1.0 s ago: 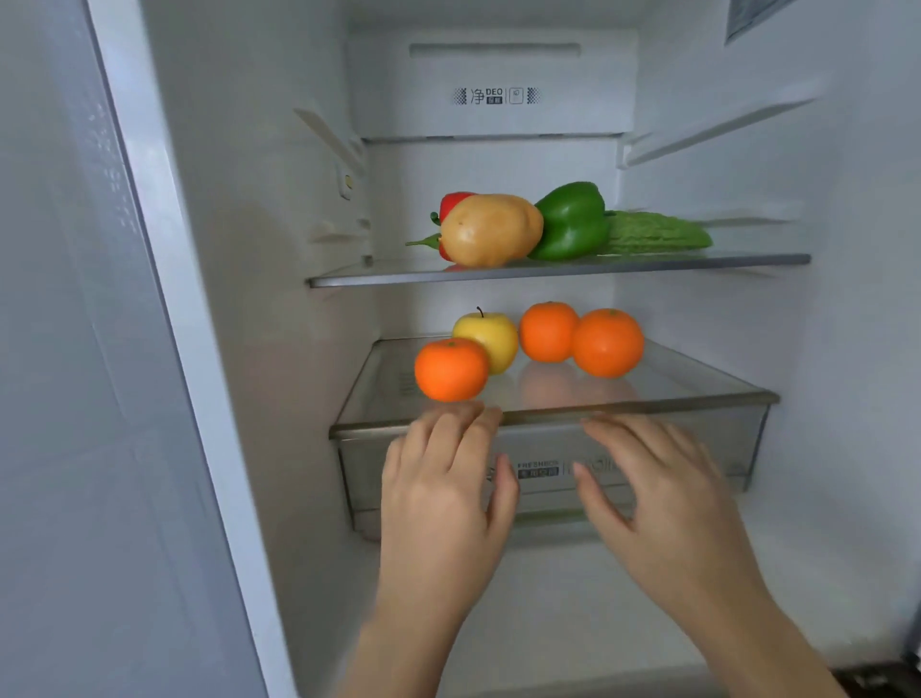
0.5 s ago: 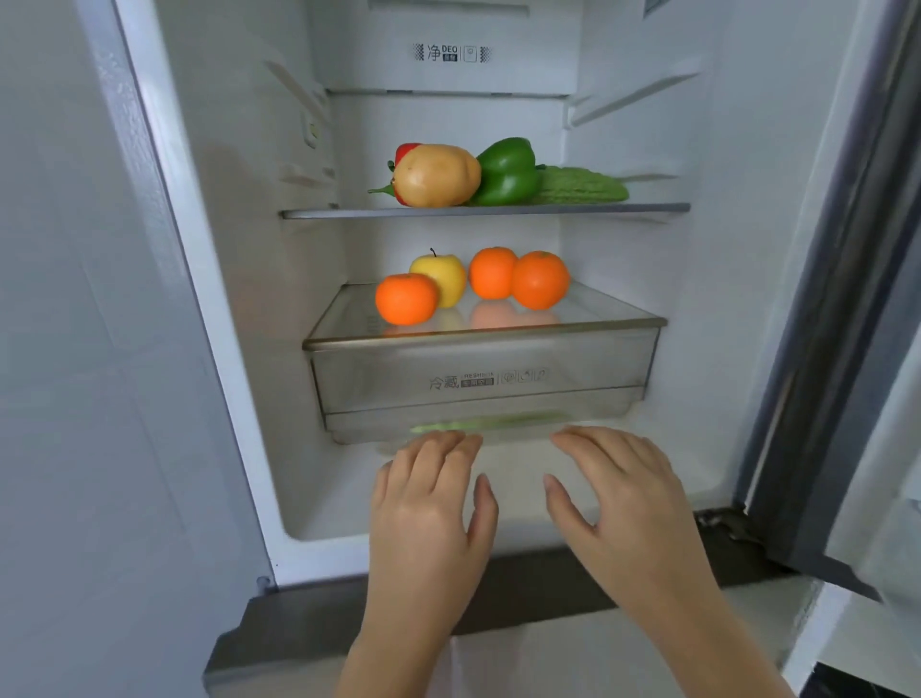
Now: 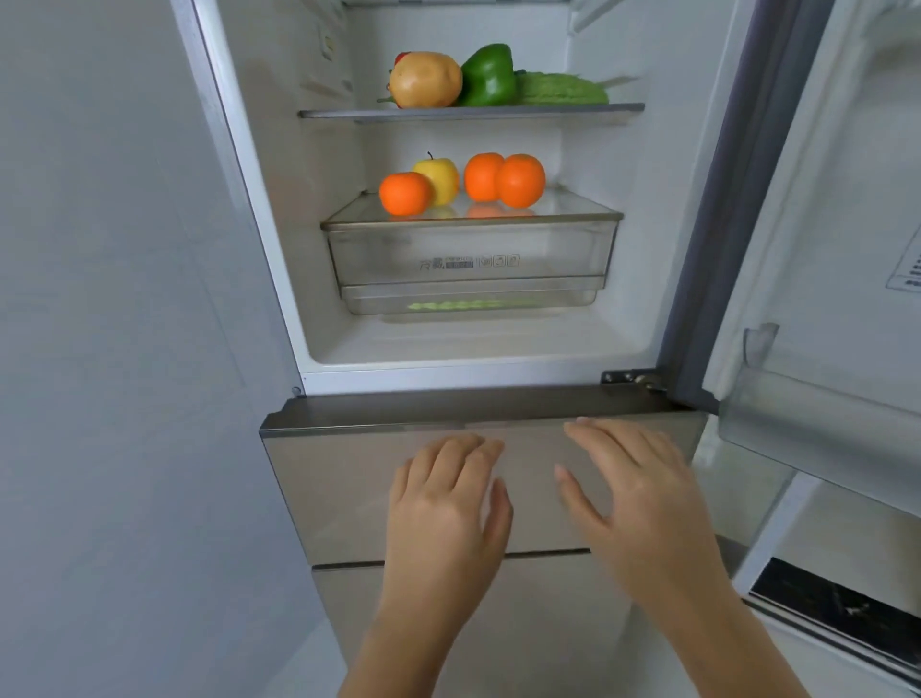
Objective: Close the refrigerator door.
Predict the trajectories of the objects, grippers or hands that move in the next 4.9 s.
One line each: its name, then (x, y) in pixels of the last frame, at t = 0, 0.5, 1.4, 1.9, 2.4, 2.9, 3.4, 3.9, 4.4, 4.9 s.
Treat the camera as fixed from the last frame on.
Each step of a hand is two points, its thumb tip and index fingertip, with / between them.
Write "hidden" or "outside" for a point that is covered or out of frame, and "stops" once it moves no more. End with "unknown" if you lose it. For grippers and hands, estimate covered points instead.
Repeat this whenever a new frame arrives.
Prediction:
steel upper refrigerator door: (838, 259) (838, 259) (838, 259) outside outside outside outside (875, 307) (701, 308) (584, 276)
left hand: (497, 478)/(497, 445) (557, 684)/(555, 605) unknown
right hand: (565, 462)/(572, 428) (690, 683)/(688, 594) unknown

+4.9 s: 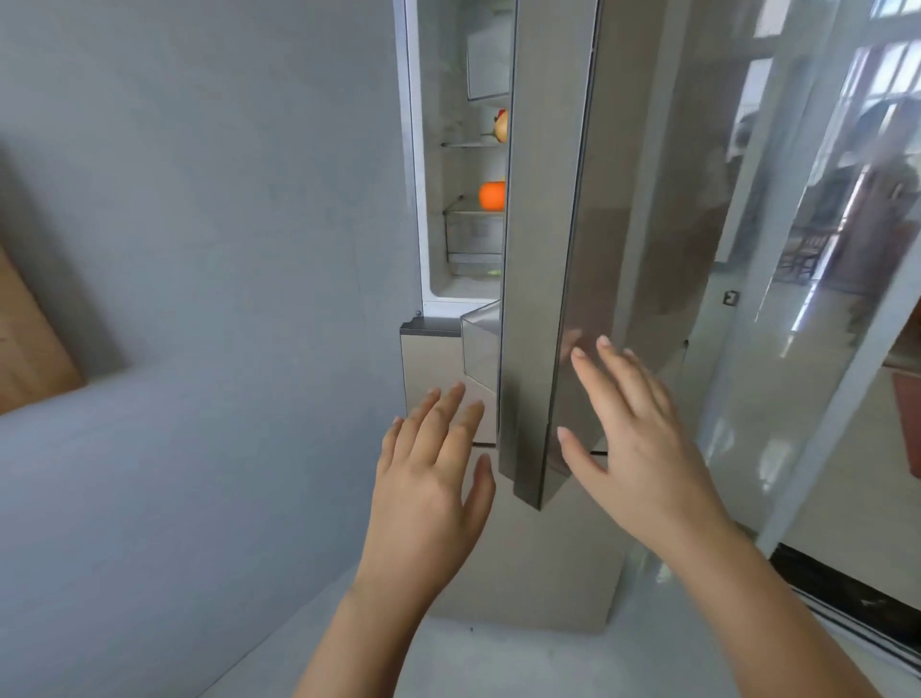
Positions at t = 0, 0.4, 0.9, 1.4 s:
steel upper refrigerator door: (604, 245) (557, 207) (518, 203) (519, 198)
left hand: (477, 451)/(474, 403) (461, 370)/(461, 334) (444, 338)/(445, 311) (446, 318)/(446, 287)
right hand: (565, 426)/(580, 351) (506, 374)/(514, 307) (483, 331)/(489, 289) (474, 321)/(477, 280)

